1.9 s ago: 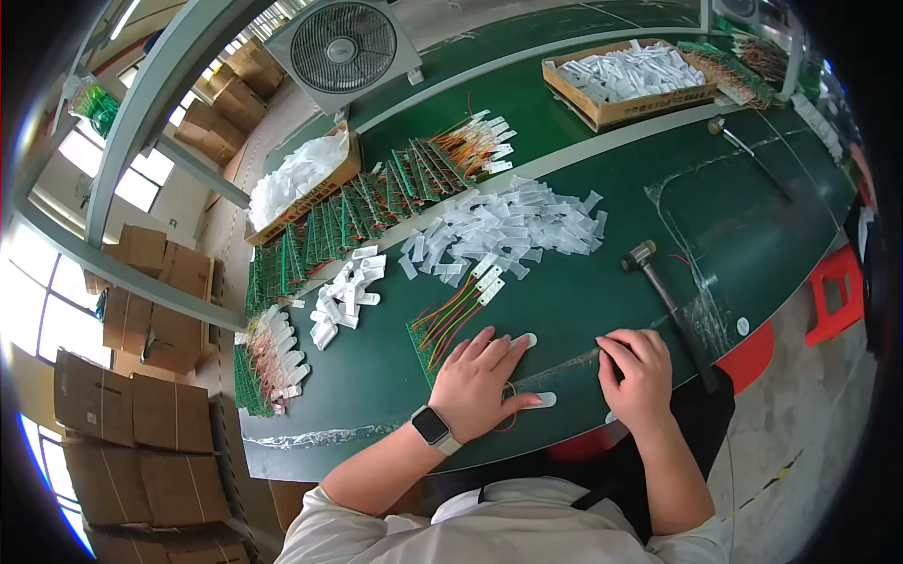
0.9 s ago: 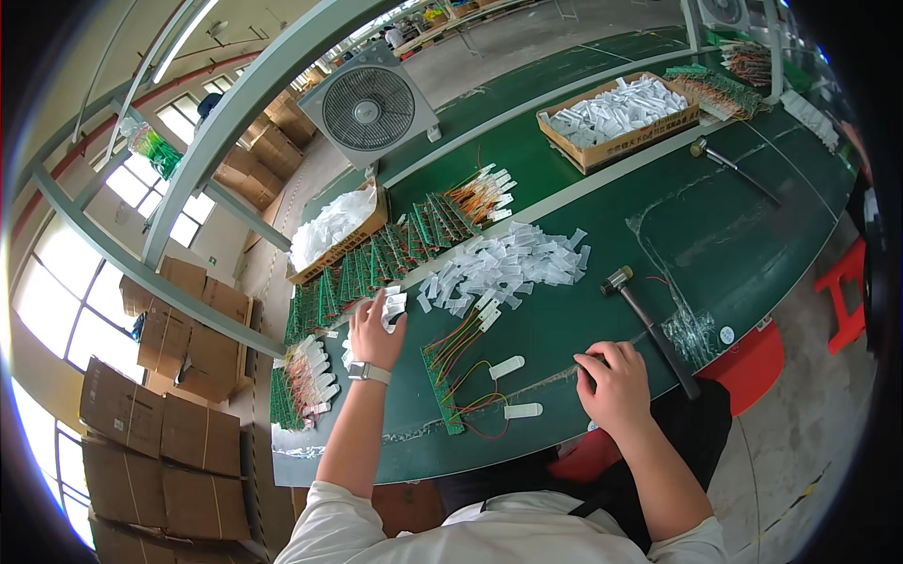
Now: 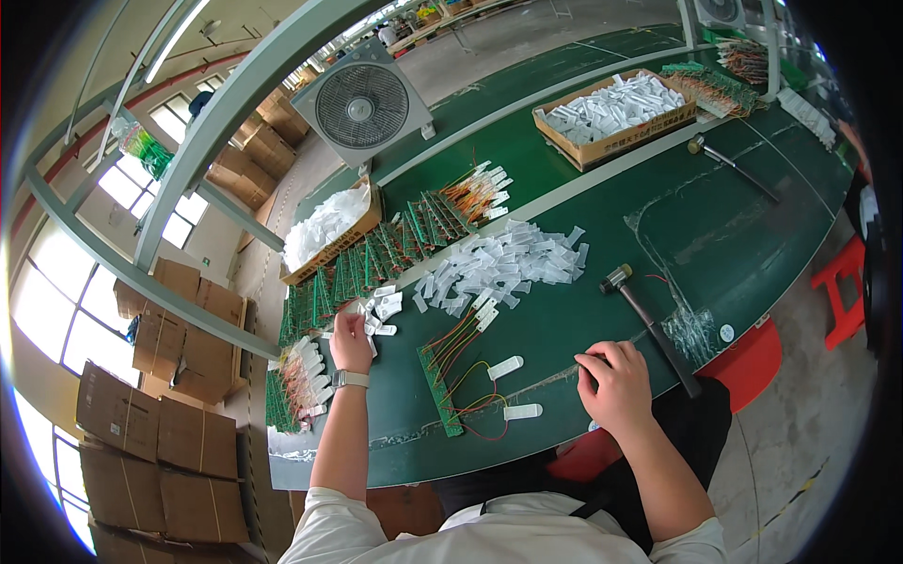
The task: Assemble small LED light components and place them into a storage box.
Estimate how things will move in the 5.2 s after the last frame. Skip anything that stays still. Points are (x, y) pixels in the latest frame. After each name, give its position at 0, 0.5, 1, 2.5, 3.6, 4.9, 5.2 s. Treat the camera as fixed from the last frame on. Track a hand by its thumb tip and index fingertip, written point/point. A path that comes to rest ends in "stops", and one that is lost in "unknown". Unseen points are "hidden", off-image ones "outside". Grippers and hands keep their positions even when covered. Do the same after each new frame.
white plastic LED housing: hidden (441, 310) (466, 330) (475, 395) (542, 298) (518, 321) (511, 325)
left hand: (362, 317)/(357, 318) (445, 308)/(439, 303) (466, 333)/(454, 330) (334, 304)/(362, 290) (462, 472)/(507, 416) (457, 337)/(454, 334) (451, 336)/(448, 334)
right hand: (585, 371)/(582, 360) (595, 358)/(585, 345) (492, 324)/(477, 294) (479, 383)/(429, 336) (543, 278)/(527, 277) (518, 327)/(510, 307) (514, 333)/(502, 305)

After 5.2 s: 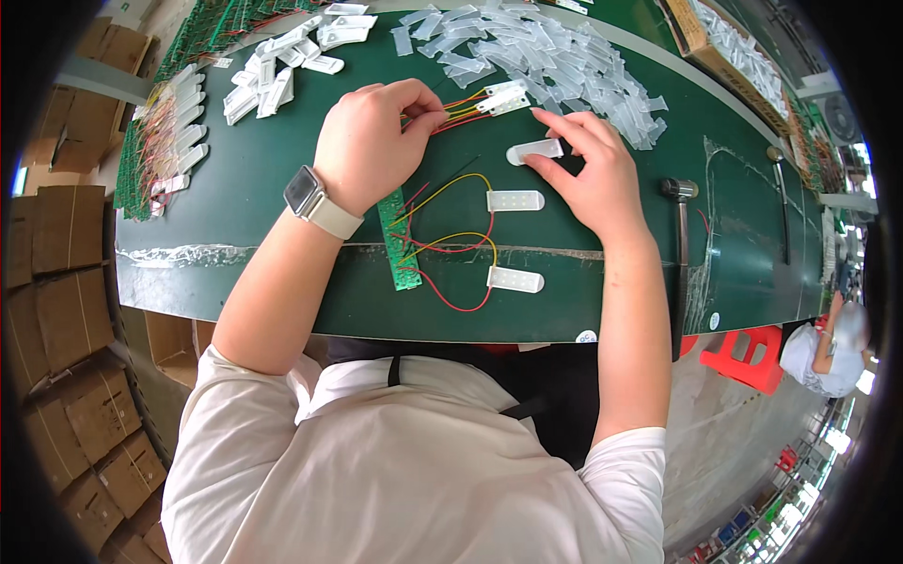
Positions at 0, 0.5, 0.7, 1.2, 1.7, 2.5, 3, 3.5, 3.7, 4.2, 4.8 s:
white plastic LED housing: (535, 151) (528, 151) (525, 155) (526, 145) (525, 142) (521, 142) (518, 146) (513, 143) stops
small white wired LED board: (509, 104) (503, 113) (503, 110) (512, 123) (523, 142) (518, 141) (515, 144) (510, 144) stops
left hand: (436, 118)/(433, 112) (443, 128)/(440, 122) (438, 123)/(437, 117) (448, 134)/(447, 128) (459, 138)/(458, 135) (464, 119)/(458, 116) (461, 120)/(457, 113) (470, 132)/(487, 123) (474, 146)/(485, 135) (464, 138)/(473, 132) (480, 153)/(479, 134)
right hand: (529, 162)/(535, 117) (517, 163)/(527, 111) (553, 157)/(537, 118) (538, 161)/(534, 136) (536, 154)/(525, 123) (535, 160)/(516, 144) (537, 164)/(516, 150) (535, 155)/(514, 145) (532, 155)/(513, 144) (526, 155)/(510, 144) (524, 154)/(511, 142)

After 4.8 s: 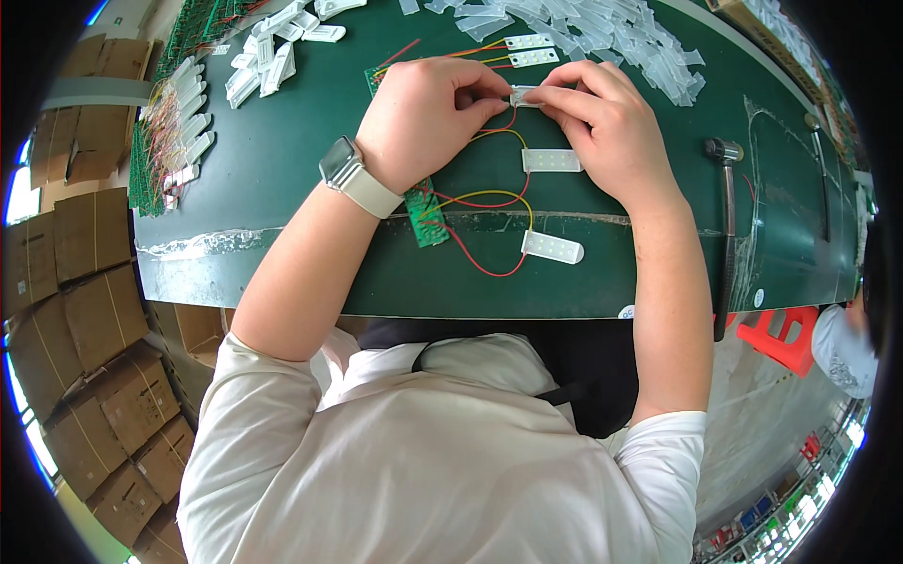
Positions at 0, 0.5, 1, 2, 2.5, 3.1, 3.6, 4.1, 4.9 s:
translucent plastic cover: hidden hidden hidden hidden hidden (605, 52) (562, 78) (542, 90) (522, 93)
left hand: (502, 109)/(500, 90) (504, 117)/(506, 76) (503, 119)/(497, 75) (502, 128)/(496, 77) (502, 126)/(495, 78) (502, 128)/(496, 79) (507, 124)/(498, 78) (510, 126)/(497, 72) unknown
right hand: (551, 109)/(535, 97) (543, 112)/(529, 98) (540, 108)/(527, 88) (586, 70)/(591, 45) (591, 64)/(597, 47) (601, 63)/(608, 57) (578, 93)/(574, 72) (557, 109)/(551, 73) (536, 111)/(524, 78)

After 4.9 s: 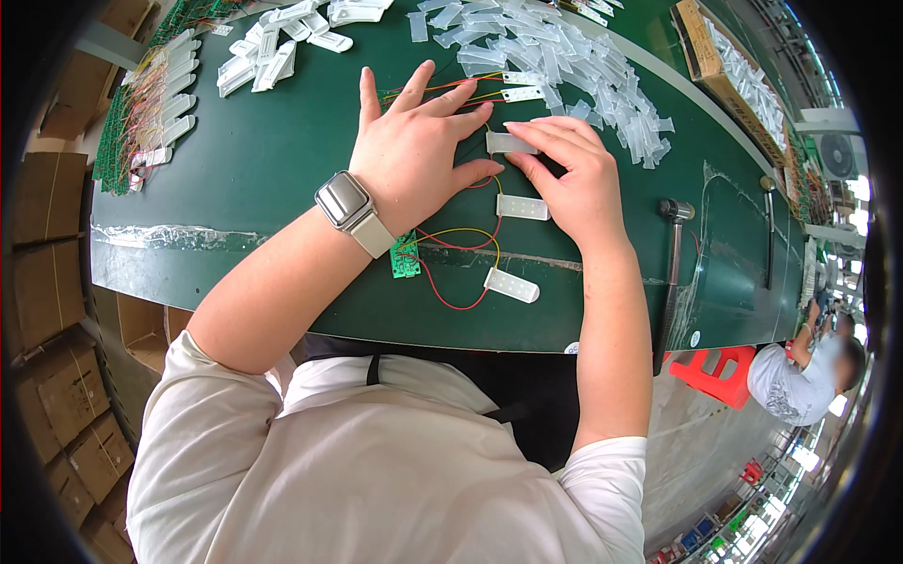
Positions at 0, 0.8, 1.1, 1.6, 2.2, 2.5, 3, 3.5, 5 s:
small mallet with black handle: (673, 282) (687, 282) (573, 227) (597, 219) (675, 284) (678, 294) stops
white plastic LED housing: hidden hidden hidden hidden hidden hidden (288, 65) (468, 238) (492, 174)
translucent plastic cover: (514, 142) (425, 194) stops
small white wired LED board: (522, 94) (522, 94) (522, 94) (522, 94) (522, 94) (502, 107) (445, 145) (445, 145) (452, 152)
small white wired LED board: (521, 79) (521, 79) (521, 79) (521, 79) (521, 79) (505, 91) (455, 129) stops
right hand: (515, 158)/(512, 126) (671, 275)/(677, 271) (575, 234)/(574, 224) (600, 220)/(609, 208) (666, 275)/(677, 264) (621, 261)/(630, 247) (618, 266)/(625, 250) (523, 285)/(535, 249) (498, 190)/(502, 141)

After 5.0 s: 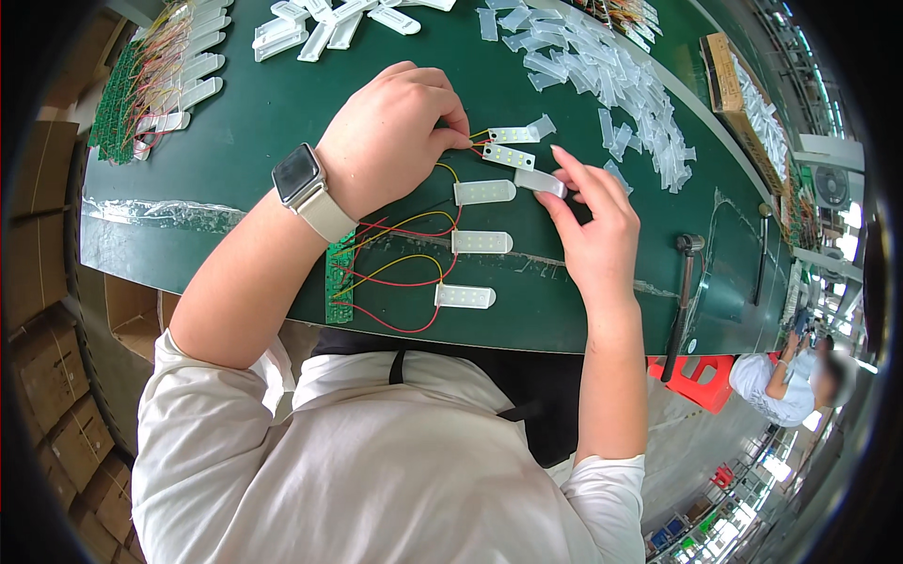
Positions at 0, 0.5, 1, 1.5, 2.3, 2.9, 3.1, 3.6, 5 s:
white plastic LED housing: (540, 182) (508, 162) (508, 160) (505, 161) (500, 158) (498, 157) (498, 159) (503, 159) (506, 161)
small white wired LED board: (514, 135) (514, 135) (514, 135) (514, 135) (514, 135) (514, 135) (514, 135) (523, 103) (506, 71)
left hand: (455, 136)/(448, 131) (458, 139)/(454, 136) (468, 146)/(473, 143) (469, 163)/(477, 145) (459, 153)/(475, 130) (470, 168)/(474, 132) (470, 170)/(474, 135) (464, 177)/(474, 135) (473, 180)/(491, 129)
right hand: (542, 197)/(555, 152) (518, 181)/(510, 158) (522, 180)/(505, 160) (518, 175)/(502, 156) (511, 175)/(496, 156) (515, 175)/(498, 155) (512, 175)/(499, 151) (512, 173)/(506, 138) (545, 141)/(546, 109)

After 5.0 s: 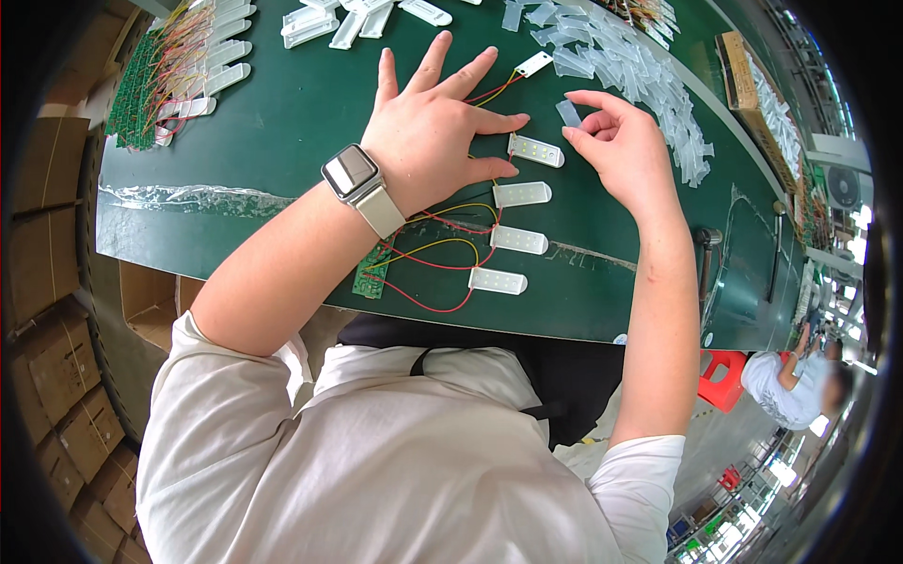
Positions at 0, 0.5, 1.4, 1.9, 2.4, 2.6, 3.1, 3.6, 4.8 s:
small mallet with black handle: (704, 286) (704, 286) (704, 286) (704, 286) (704, 286) (704, 286) (688, 308) (611, 256) (627, 217)
translucent plastic cover: (570, 116) (609, 150) (606, 197) (535, 149) stops
right hand: (571, 132)/(571, 102) (609, 138)/(615, 134) (595, 202)/(612, 188) (528, 158)/(545, 141) (522, 158)/(540, 140) (554, 170)/(576, 141) (679, 317)/(684, 319) (606, 289)/(583, 284) (591, 211)/(602, 184)

